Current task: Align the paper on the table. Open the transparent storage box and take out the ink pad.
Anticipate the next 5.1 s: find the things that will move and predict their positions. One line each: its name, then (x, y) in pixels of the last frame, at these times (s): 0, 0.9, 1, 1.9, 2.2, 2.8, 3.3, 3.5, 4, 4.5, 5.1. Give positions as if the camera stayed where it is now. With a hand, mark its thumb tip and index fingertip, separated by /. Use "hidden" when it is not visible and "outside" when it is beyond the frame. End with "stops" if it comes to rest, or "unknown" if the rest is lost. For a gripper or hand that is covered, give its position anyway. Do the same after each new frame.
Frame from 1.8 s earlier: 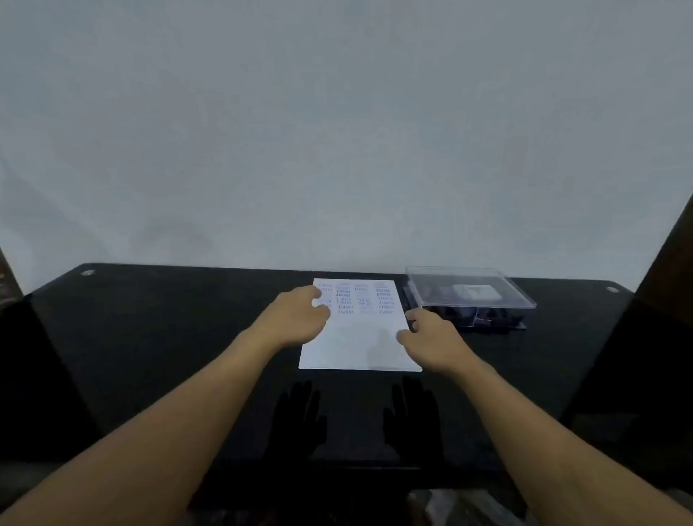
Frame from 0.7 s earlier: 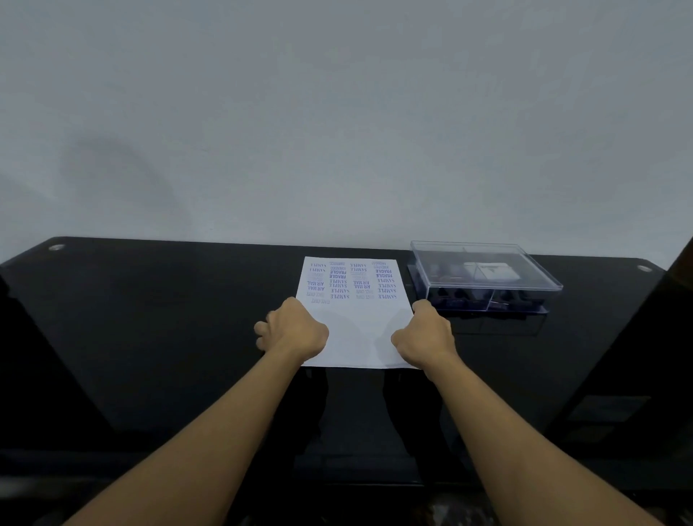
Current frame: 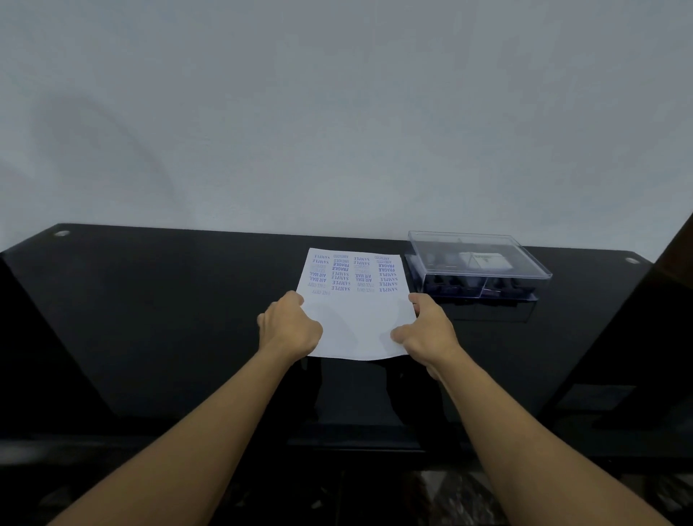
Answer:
white stamped paper sheet: (355, 303) (351, 354) (350, 356) (349, 350) stops
transparent storage box: (474, 278) (474, 278) (474, 278) (474, 278) (474, 278) (470, 279) (480, 303) (492, 327) (511, 354) (519, 347) (519, 347)
transparent box lid: (476, 254) (476, 254) (476, 254) (476, 254) (476, 254) (470, 254) (481, 276) (491, 297) (505, 321) (508, 325) (470, 247)
left hand: (304, 329)/(297, 297) (311, 416)/(287, 349) (305, 434)/(288, 351) (311, 350)/(297, 321) (393, 273)/(383, 252) (441, 262)/(435, 266) (456, 288)/(444, 293) (471, 307)/(459, 298) (495, 337)/(483, 329) (494, 332)/(489, 324) (422, 226)/(409, 217)
right hand: (397, 335)/(404, 298) (399, 415)/(408, 350) (399, 446)/(404, 357) (418, 373)/(420, 341) (458, 295)/(462, 279) (496, 266)/(505, 259) (518, 293)/(528, 280) (536, 314)/(547, 299) (564, 347)/(574, 326) (569, 331)/(583, 312) (577, 238)/(584, 223)

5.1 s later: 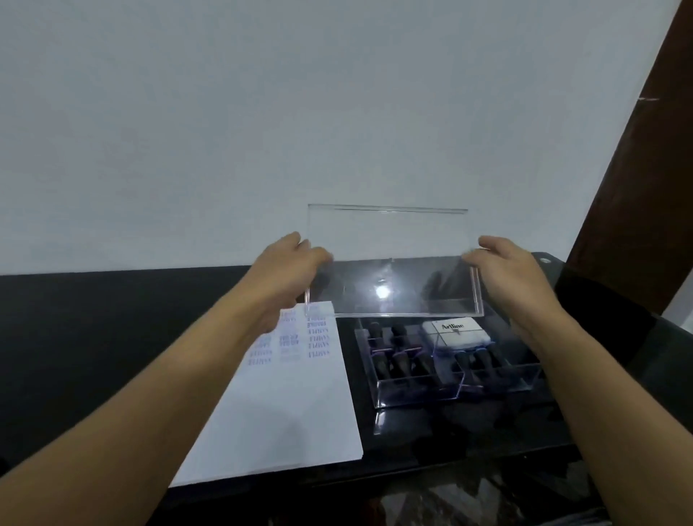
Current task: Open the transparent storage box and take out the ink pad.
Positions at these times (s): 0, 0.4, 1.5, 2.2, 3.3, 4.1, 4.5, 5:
transparent box lid: (391, 261) (248, 260) (143, 354) (134, 353) stops
Artline ink pad: (456, 334) (456, 334) (456, 334) (456, 334) (455, 329) (450, 314) (454, 296) (313, 302)
left hand: (321, 248)/(312, 240) (122, 242)/(147, 266) (52, 374)/(63, 351) (218, 300)/(222, 274) (432, 313)/(424, 298) (432, 313)/(423, 294) (426, 300)/(416, 274) (280, 331)/(271, 281)
right hand: (463, 246)/(473, 231) (330, 235)/(315, 250) (192, 359)/(199, 346) (314, 319)/(312, 293) (463, 303)/(460, 303) (468, 304)/(449, 282) (479, 299)/(457, 267) (323, 324)/(317, 279)

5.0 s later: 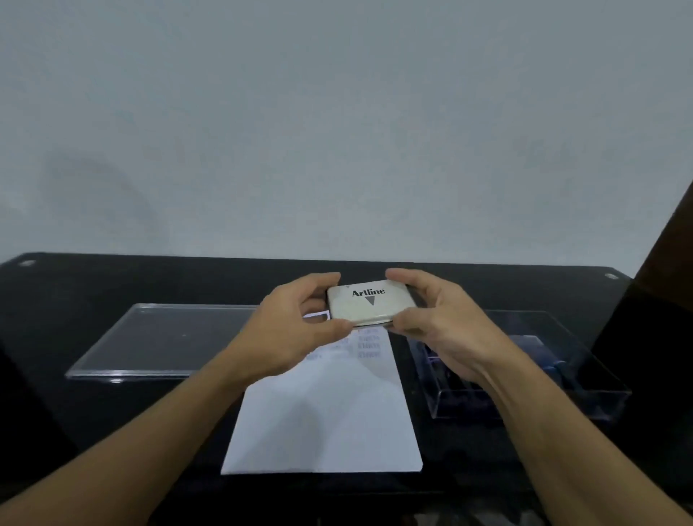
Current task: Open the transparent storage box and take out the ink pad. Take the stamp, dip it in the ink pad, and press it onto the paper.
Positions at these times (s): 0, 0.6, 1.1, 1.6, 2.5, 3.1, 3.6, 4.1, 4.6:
Artline ink pad: (370, 303) (172, 394) (161, 403) (169, 393) stops
black-handled rubber stamp: (448, 345) (448, 345) (448, 345) (448, 345) (448, 345) (449, 344) (457, 315) (271, 343) (157, 387)
left hand: (340, 330)/(331, 278) (129, 419)/(140, 363) (118, 415)/(133, 374) (112, 384)/(130, 362) (375, 289)/(375, 283) (408, 320)/(410, 318) (372, 307)/(372, 290) (145, 352)/(152, 339) (74, 413)/(89, 390)
right hand: (383, 327)/(376, 280) (192, 413)/(193, 364) (181, 412)/(187, 382) (225, 349)/(231, 360) (447, 302)/(437, 297) (443, 334)/(434, 328) (449, 301)/(443, 291) (279, 337)/(276, 334) (142, 383)/(165, 380)

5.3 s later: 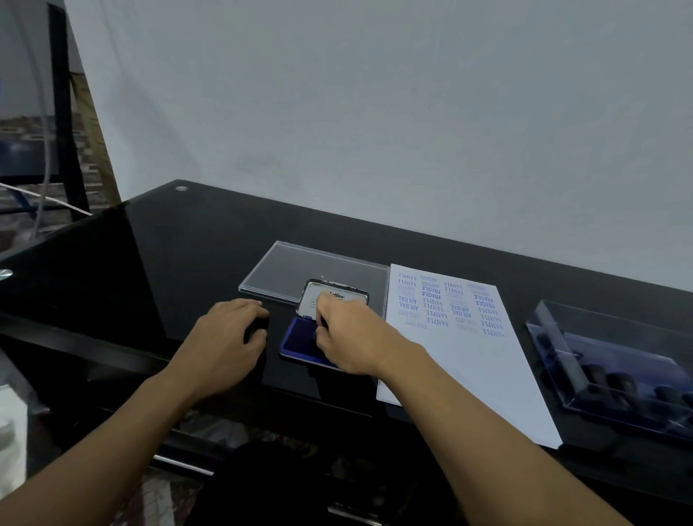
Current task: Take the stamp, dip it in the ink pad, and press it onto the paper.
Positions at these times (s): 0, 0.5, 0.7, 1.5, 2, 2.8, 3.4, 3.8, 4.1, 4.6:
black-handled rubber stamp: (323, 329) (352, 315) (427, 314) (500, 333) (494, 335) (523, 297) (454, 303) (334, 328) (324, 332) (323, 333)
left hand: (262, 325)/(267, 307) (284, 294)/(291, 281) (357, 287)/(363, 274) (445, 332)/(448, 318) (445, 333)/(447, 317) (445, 318)/(447, 303) (360, 296)/(366, 282) (261, 331)/(265, 317) (263, 331)/(265, 312) (262, 331)/(265, 311)
right hand: (318, 325)/(324, 326) (355, 308)/(357, 310) (433, 310)/(434, 316) (500, 327)/(503, 331) (497, 328)/(501, 329) (521, 292)/(521, 296) (452, 298)/(453, 301) (333, 328)/(336, 329) (324, 330)/(327, 325) (324, 330)/(328, 326)

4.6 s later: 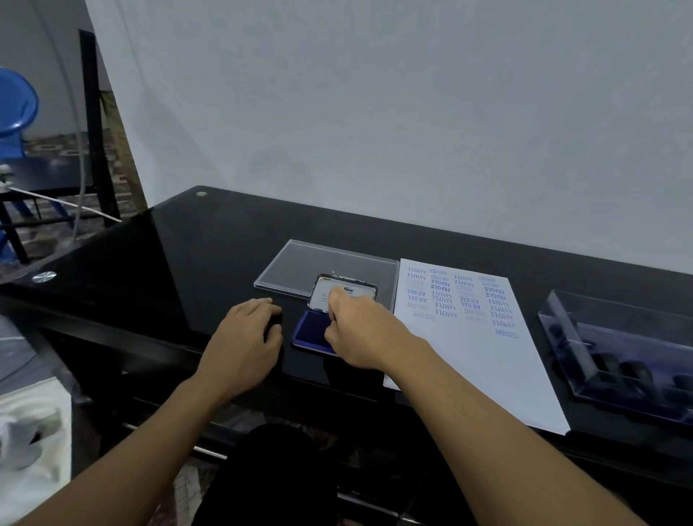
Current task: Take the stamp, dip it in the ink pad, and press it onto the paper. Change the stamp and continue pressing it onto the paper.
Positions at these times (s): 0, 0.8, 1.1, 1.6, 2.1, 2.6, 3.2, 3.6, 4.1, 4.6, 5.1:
black-handled rubber stamp: (331, 324) (474, 303) (520, 309) (505, 331) (497, 336) (512, 322) (547, 292) (676, 304) (656, 331) (655, 343) (645, 345)
left hand: (276, 323)/(278, 305) (411, 291)/(413, 276) (459, 305)/(460, 293) (451, 320)/(455, 309) (451, 322)/(455, 310) (455, 312)/(458, 299) (468, 296)/(471, 283) (574, 294)/(576, 280) (587, 312)/(582, 302) (583, 313)/(580, 305) (563, 305)/(567, 296)
right hand: (333, 321)/(336, 317) (482, 300)/(480, 303) (527, 309)/(527, 311) (510, 328)/(514, 328) (504, 327)/(512, 328) (518, 317)/(526, 320) (550, 286)/(549, 290) (683, 293)/(682, 304) (660, 328)/(669, 333) (658, 346)/outside (601, 297)/(592, 300)

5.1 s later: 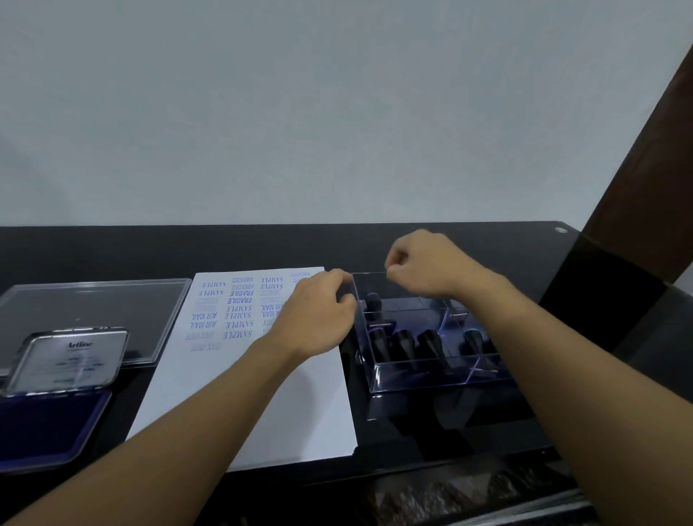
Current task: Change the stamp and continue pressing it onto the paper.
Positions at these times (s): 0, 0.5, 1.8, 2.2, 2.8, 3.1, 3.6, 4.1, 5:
black-handled rubber stamp: (375, 308) (373, 311) outside outside outside (10, 361) (247, 317) (302, 342) (297, 350)
left hand: (349, 291)/(358, 277) (344, 307)/(340, 282) outside outside outside outside (113, 326)/(129, 299) (217, 355)/(228, 334) (211, 356)/(224, 333)
right hand: (388, 270)/(383, 275) (363, 305)/(361, 302) outside/(9, 400) outside outside/(12, 385) (24, 342)/(31, 350) (253, 306)/(258, 311) (301, 334)/(312, 336) (301, 330)/(311, 337)

